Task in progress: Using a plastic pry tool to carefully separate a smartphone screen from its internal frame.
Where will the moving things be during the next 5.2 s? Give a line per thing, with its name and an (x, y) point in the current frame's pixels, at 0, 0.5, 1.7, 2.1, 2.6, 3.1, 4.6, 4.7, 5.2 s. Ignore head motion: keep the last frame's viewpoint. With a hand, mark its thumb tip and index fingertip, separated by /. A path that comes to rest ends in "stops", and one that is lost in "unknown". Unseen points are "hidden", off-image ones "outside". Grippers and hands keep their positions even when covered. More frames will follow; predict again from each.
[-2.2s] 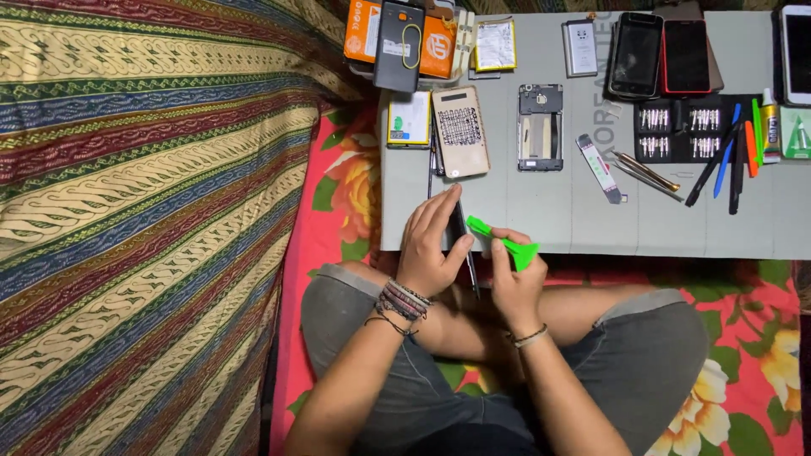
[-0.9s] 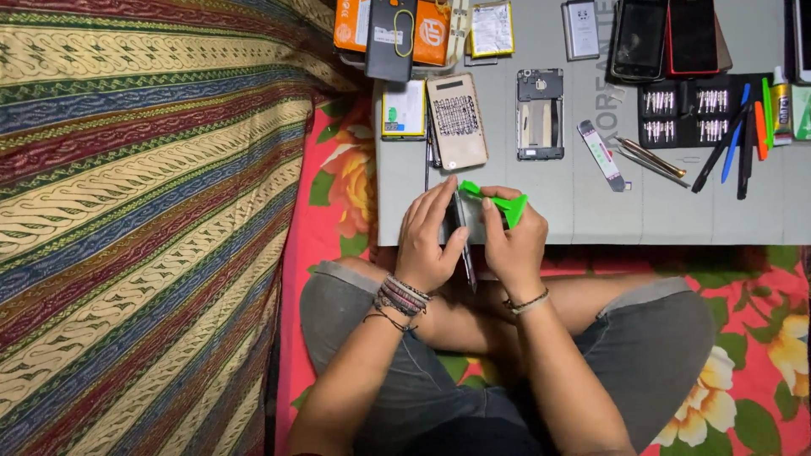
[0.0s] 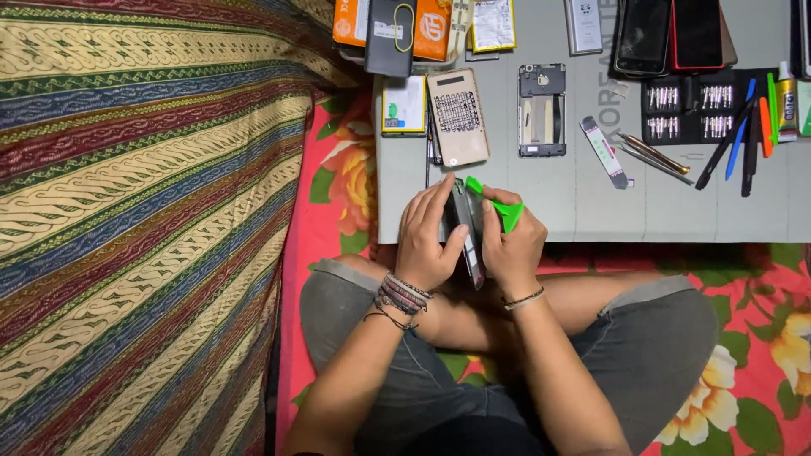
green plastic pry tool: (495, 203) (492, 213) (508, 232) (504, 235) (502, 231) (498, 227) (498, 229) (495, 222) (488, 210)
right hand: (489, 199)/(485, 194) (485, 209)/(481, 205) (502, 233)/(496, 224) (499, 243)/(493, 227) (498, 240)/(491, 223) (499, 238)/(489, 222) (507, 237)/(491, 221) (500, 231)/(484, 213) (496, 220)/(480, 199)

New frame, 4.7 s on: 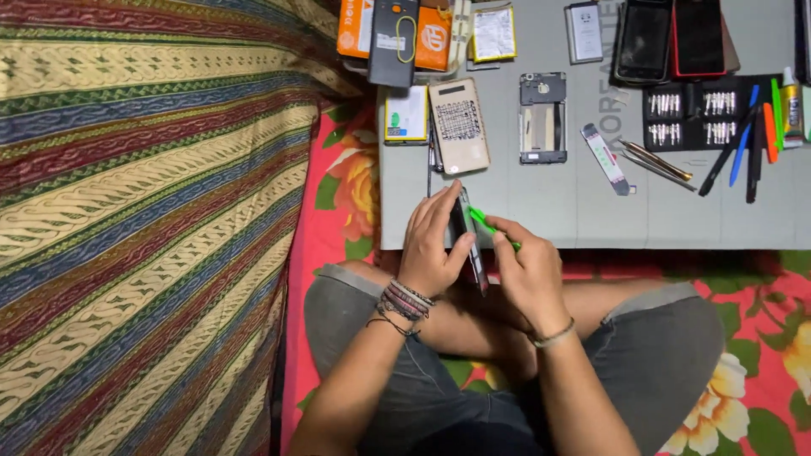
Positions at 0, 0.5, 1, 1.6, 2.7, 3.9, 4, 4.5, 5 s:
green plastic pry tool: (495, 229) (488, 218) (488, 220) (491, 226) (496, 240) (512, 262) (514, 263) (516, 262) (520, 258)
right hand: (500, 238)/(485, 221) (496, 227)/(481, 208) (496, 230)/(481, 208) (497, 238)/(484, 214) (501, 251)/(488, 229) (517, 272)/(501, 250) (519, 273)/(503, 251) (523, 272)/(509, 252) (526, 269)/(514, 248)

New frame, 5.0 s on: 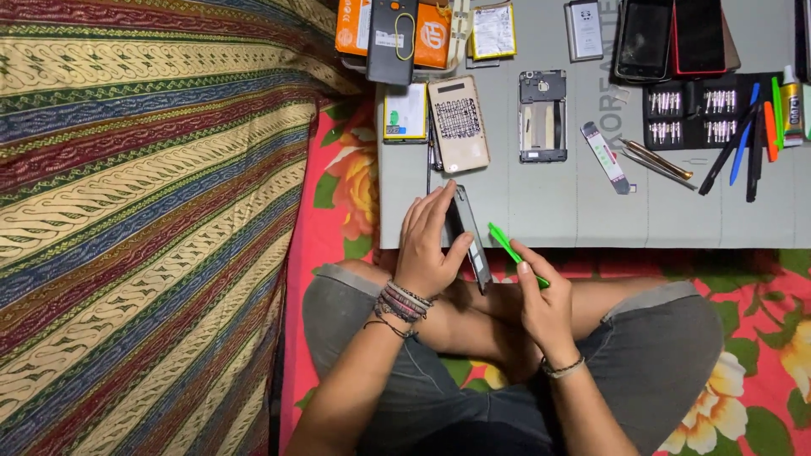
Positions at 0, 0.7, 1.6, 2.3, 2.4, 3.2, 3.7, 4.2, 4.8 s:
green plastic pry tool: (518, 256) (507, 259) (493, 267) (488, 262) (485, 255) (487, 256) (491, 265) (490, 265) (486, 250)
left hand: (473, 234)/(454, 182) (459, 228)/(440, 180) (468, 229)/(460, 197) stops
right hand: (524, 266)/(512, 246) (514, 268)/(500, 250) (495, 289)/(494, 253) (482, 285)/(488, 243) (479, 279)/(485, 236) (500, 275)/(488, 238) (504, 292)/(489, 248) (507, 292)/(490, 246) (495, 272)/(488, 233)

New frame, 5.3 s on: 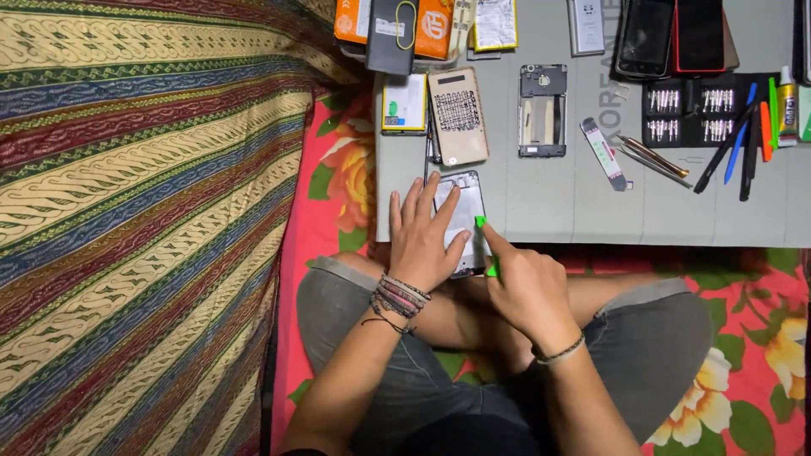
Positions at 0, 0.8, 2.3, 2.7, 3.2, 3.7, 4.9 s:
green plastic pry tool: (487, 247) (489, 250) (555, 246) (531, 260) (509, 265) (508, 261) (499, 234)
right hand: (495, 267)/(491, 229) (495, 269)/(492, 233) (545, 261)/(532, 241) (526, 281)/(522, 235) (511, 281)/(505, 263) (512, 274)/(506, 254) (511, 243)/(502, 227)

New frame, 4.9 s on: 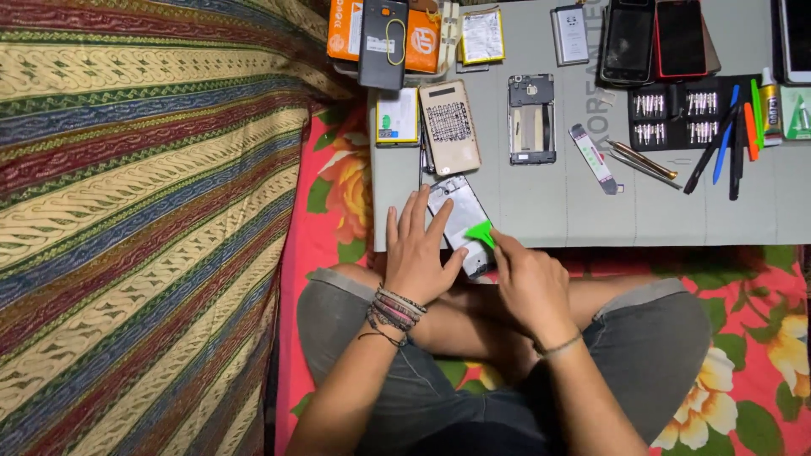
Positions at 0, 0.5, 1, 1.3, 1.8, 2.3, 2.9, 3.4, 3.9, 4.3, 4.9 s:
green plastic pry tool: (492, 244) (486, 226) (498, 238) (503, 239) (491, 212) (495, 220) (503, 241) (512, 254) (490, 216) (501, 234) (495, 224)
right hand: (503, 253)/(495, 238) (496, 234)/(487, 223) (497, 245)/(499, 250) (501, 244)/(508, 268) (495, 212)/(501, 244) (499, 219)/(502, 246) (508, 242)/(514, 271) (514, 260)/(522, 285) (497, 217)/(499, 242) (504, 238)/(510, 262) (500, 229)/(503, 252)

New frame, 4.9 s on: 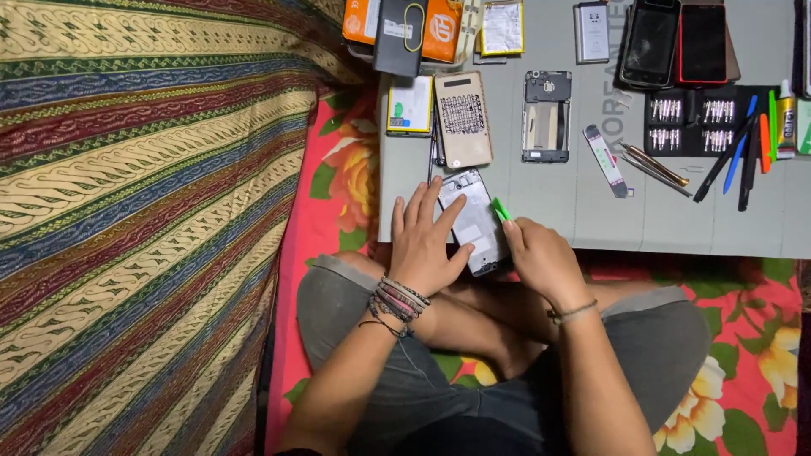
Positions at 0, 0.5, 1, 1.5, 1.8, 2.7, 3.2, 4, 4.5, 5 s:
green plastic pry tool: (506, 218) (508, 221) (496, 202) (489, 184) (510, 229) (519, 249) (523, 261) (500, 264) (496, 268) (497, 274)
left hand: (471, 245)/(463, 196) (471, 244)/(462, 195) (470, 244)/(460, 195) (470, 243)/(461, 195) (470, 243)/(462, 194) (469, 243)/(460, 194) (474, 254)/(470, 206) (510, 300)/(498, 204) (504, 287)/(500, 212) (463, 241)/(472, 195)
right hand: (511, 222)/(511, 246) (514, 223)/(517, 253) (498, 205)/(504, 227) (492, 190)/(496, 210) (512, 232)/(513, 257) (521, 251)/(521, 275) (503, 272)/(498, 267) (493, 262)/(501, 300) (491, 261)/(485, 288) (490, 285)/(495, 267)

